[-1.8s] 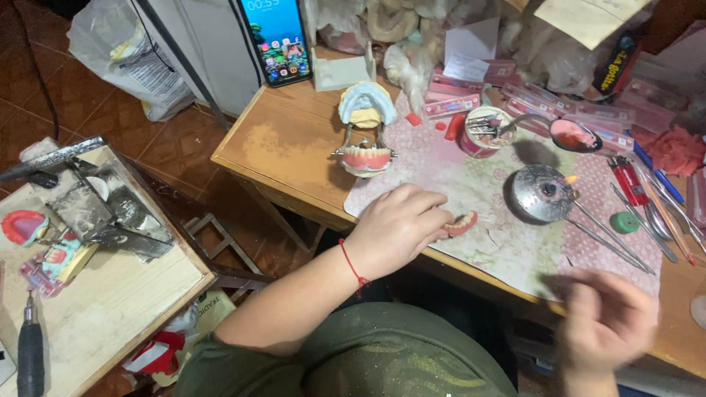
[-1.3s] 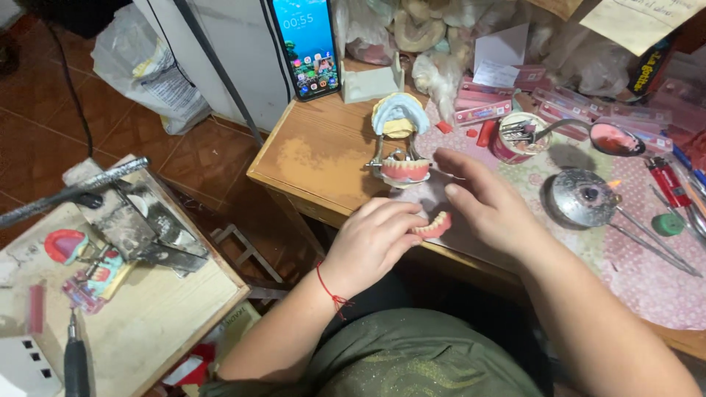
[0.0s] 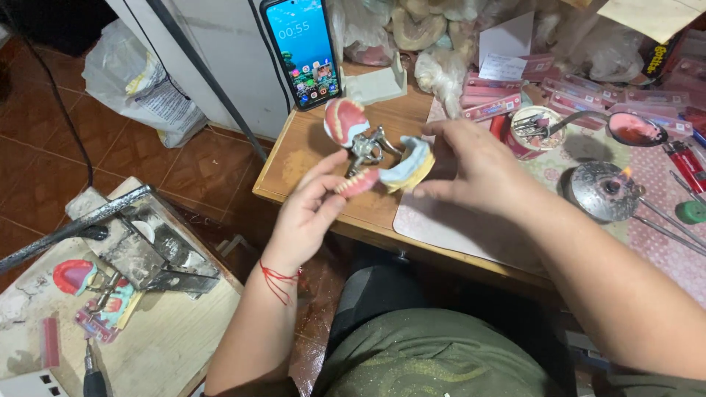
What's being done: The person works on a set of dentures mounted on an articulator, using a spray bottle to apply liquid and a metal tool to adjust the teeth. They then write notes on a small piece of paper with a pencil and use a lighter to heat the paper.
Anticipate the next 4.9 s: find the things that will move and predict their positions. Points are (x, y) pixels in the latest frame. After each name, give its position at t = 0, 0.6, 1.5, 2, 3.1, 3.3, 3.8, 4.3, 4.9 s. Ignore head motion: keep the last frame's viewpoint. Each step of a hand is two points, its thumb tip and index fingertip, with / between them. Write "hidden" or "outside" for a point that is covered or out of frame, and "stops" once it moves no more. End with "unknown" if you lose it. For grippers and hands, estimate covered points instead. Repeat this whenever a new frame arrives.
dental articulator with plaster casts and upper denture: (377, 149) (385, 145) (385, 147) (382, 147) (406, 153) (409, 157) (411, 161) (425, 183) (520, 222)
lower wax denture: (359, 183) (404, 155) (401, 165) (395, 165) (412, 158) (414, 163) (415, 171) (430, 194) (530, 229)
left hand: (345, 195)/(352, 188) (410, 167)/(402, 156) (418, 198)/(400, 148) (416, 182)/(362, 124) (400, 139)/(414, 109) (400, 147)/(417, 113) (413, 202)/(425, 116) (431, 242)/(443, 134) (507, 266)/(550, 189)
right hand: (418, 199)/(426, 131) (402, 204)/(419, 132) (413, 188)/(409, 138) (413, 197)/(419, 118) (417, 189)/(434, 126) (412, 198)/(432, 129) (414, 206)/(446, 137) (433, 235)/(456, 151) outside/(699, 247)

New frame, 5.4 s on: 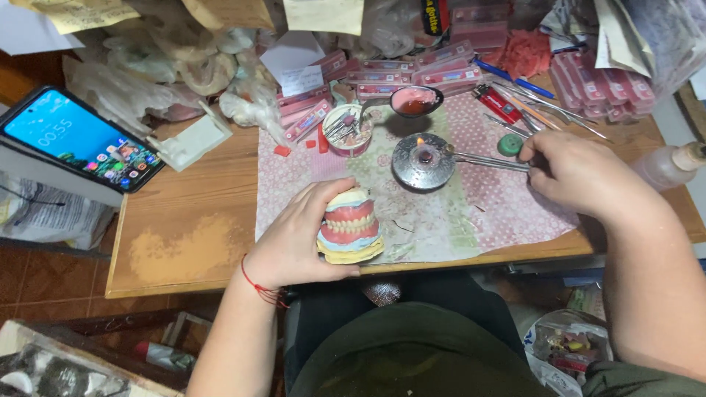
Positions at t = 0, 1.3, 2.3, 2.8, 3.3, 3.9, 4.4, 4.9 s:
dental articulator with plaster casts and upper denture: (349, 226) (352, 232) (351, 234) (350, 234) (349, 234) (355, 232) (357, 206) (360, 206)
lower wax denture: (350, 232) (354, 230) (354, 231) (353, 231) (352, 231) (357, 228) (358, 204) (361, 206)
long metal wax spatula: (502, 165) (478, 186) (468, 198) (469, 199) (458, 204) (480, 169) (505, 54) (516, 52)
left hand: (359, 272)/(352, 184) (335, 266)/(382, 197) (335, 268)/(380, 200) (333, 270)/(380, 202) (333, 270)/(379, 203) (338, 263)/(373, 191) (360, 253)/(380, 172) (363, 249)/(368, 163)
right hand: (537, 175)/(527, 158) (419, 205)/(436, 193) (411, 214)/(432, 203) (411, 219)/(430, 207) (405, 221)/(424, 209) (408, 192)/(425, 182) (455, 105)/(468, 98) (462, 78)/(471, 72)

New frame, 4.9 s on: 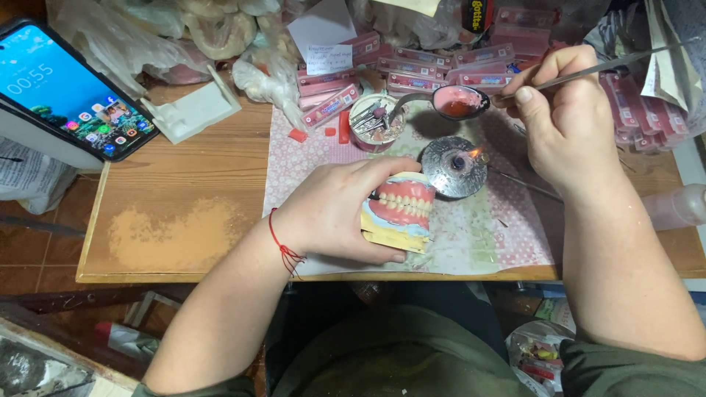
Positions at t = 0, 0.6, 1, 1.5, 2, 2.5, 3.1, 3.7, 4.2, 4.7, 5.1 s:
dental articulator with plaster casts and upper denture: (398, 213) (404, 217) (409, 218) (408, 220) (406, 221) (407, 222) (400, 225) (398, 226) (397, 224) (395, 233) (389, 237)
lower wax denture: (399, 213) (403, 223) (408, 225) (407, 225) (406, 227) (407, 228) (400, 232) (398, 231) (397, 231) (395, 244) (390, 247)
long metal wax spatula: (596, 68) (569, 249) (555, 246) (542, 260) (536, 265) (652, 213) (629, 87) (624, 93) (617, 108) (666, 92) (568, 172)
left hand: (396, 260)/(413, 167) (425, 245)/(401, 172) (433, 234)/(405, 174) (428, 236)/(406, 176) (428, 238)/(404, 177) (421, 249)/(406, 176) (408, 259)/(402, 181) (406, 264)/(400, 185) (405, 264)/(399, 185) (406, 264)/(399, 194) (405, 274)/(391, 197)
right hand: (527, 87)/(541, 82) (466, 235)/(493, 235) (458, 233)/(484, 237) (454, 240)/(482, 247) (447, 249)/(475, 255) (516, 193)/(543, 196) (515, 88)/(546, 93) (519, 82)/(548, 87) (514, 90)/(544, 88) (603, 102)/(601, 106) (563, 176)/(570, 171)

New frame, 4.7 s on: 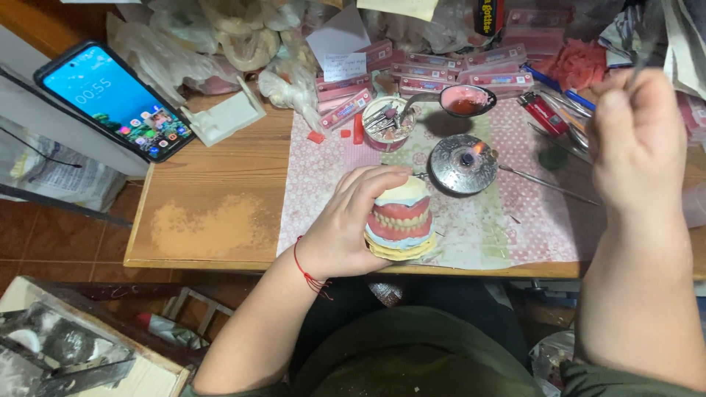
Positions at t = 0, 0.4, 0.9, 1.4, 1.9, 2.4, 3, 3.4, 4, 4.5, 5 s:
dental articulator with plaster casts and upper denture: (400, 218) (393, 225) (392, 228) (390, 220) (382, 218) (368, 228) (383, 231) (386, 231) (387, 231) (394, 229) (399, 227)
lower wax denture: (400, 228) (395, 231) (395, 232) (394, 219) (388, 212) (392, 238) (397, 246) (398, 245) (398, 246) (402, 243) (404, 238)
long metal wax spatula: (638, 68) (573, 158) (566, 163) (573, 165) stops
left hand: (412, 249)/(403, 180) (411, 258)/(396, 183) (411, 261)/(396, 184) (403, 262)/(389, 173) (401, 256)/(393, 170) (418, 260)/(393, 188) (417, 257)/(403, 196) (418, 259)/(403, 196) (416, 259)/(403, 198) (415, 265)/(397, 194) (420, 260)/(402, 186)
right hand: (609, 91)/(608, 95) (580, 170)/(587, 165) (573, 176)/(574, 164) (574, 169)/(571, 167) (396, 281)/(412, 196) (417, 255)/(419, 239) (423, 250)/(423, 245) (422, 255)/(424, 245) (419, 260)/(421, 247) (409, 260)/(457, 226) (413, 261)/(455, 224)

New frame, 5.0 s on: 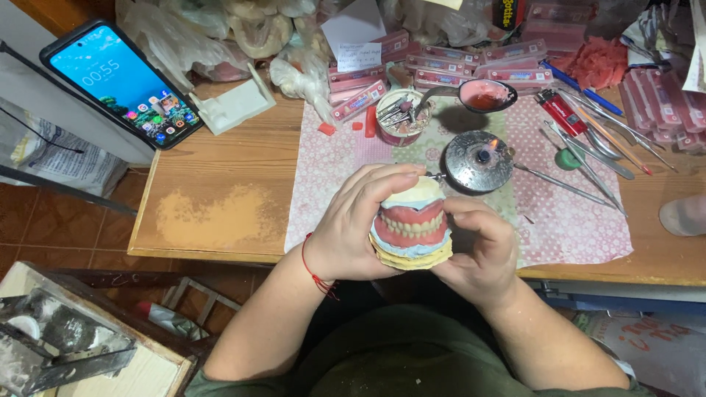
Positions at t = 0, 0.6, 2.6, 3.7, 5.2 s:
dental articulator with plaster casts and upper denture: (411, 224) (401, 228) hidden (195, 186) (195, 186)
left hand: (427, 257)/(413, 181) (394, 300)/(400, 201) (372, 241)/(361, 249) outside outside
right hand: (419, 259)/(464, 222) (418, 268)/(448, 236) outside (686, 367)/outside outside

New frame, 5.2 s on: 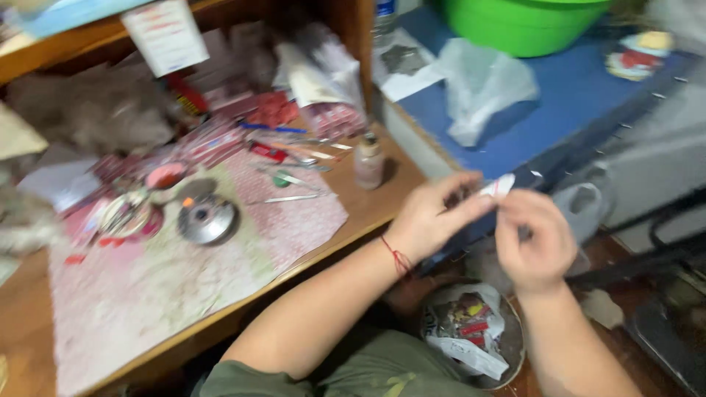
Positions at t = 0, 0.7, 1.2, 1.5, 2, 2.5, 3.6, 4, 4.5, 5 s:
small white paper slip: (498, 187) (188, 298) (109, 310) (118, 299) (128, 297) (119, 301) (120, 312) (114, 329) (76, 362) (62, 370)
left hand: (489, 200)/(483, 177) (180, 310)/(165, 304) (88, 322)/(77, 311) (97, 318)/(89, 304) (95, 314)/(95, 305) (83, 307)/(86, 296) (123, 322)/(107, 301) (103, 326)/(98, 320) (61, 373)/(65, 376) (38, 383)/(54, 388)
right hand: (499, 198)/(502, 216) (196, 278)/(197, 270) (132, 294)/(128, 282) (133, 304)/(131, 286) (147, 304)/(146, 283) (145, 307)/(140, 290) (136, 313)/(144, 309) (261, 174)/(255, 166) (347, 150)/(337, 141) unknown

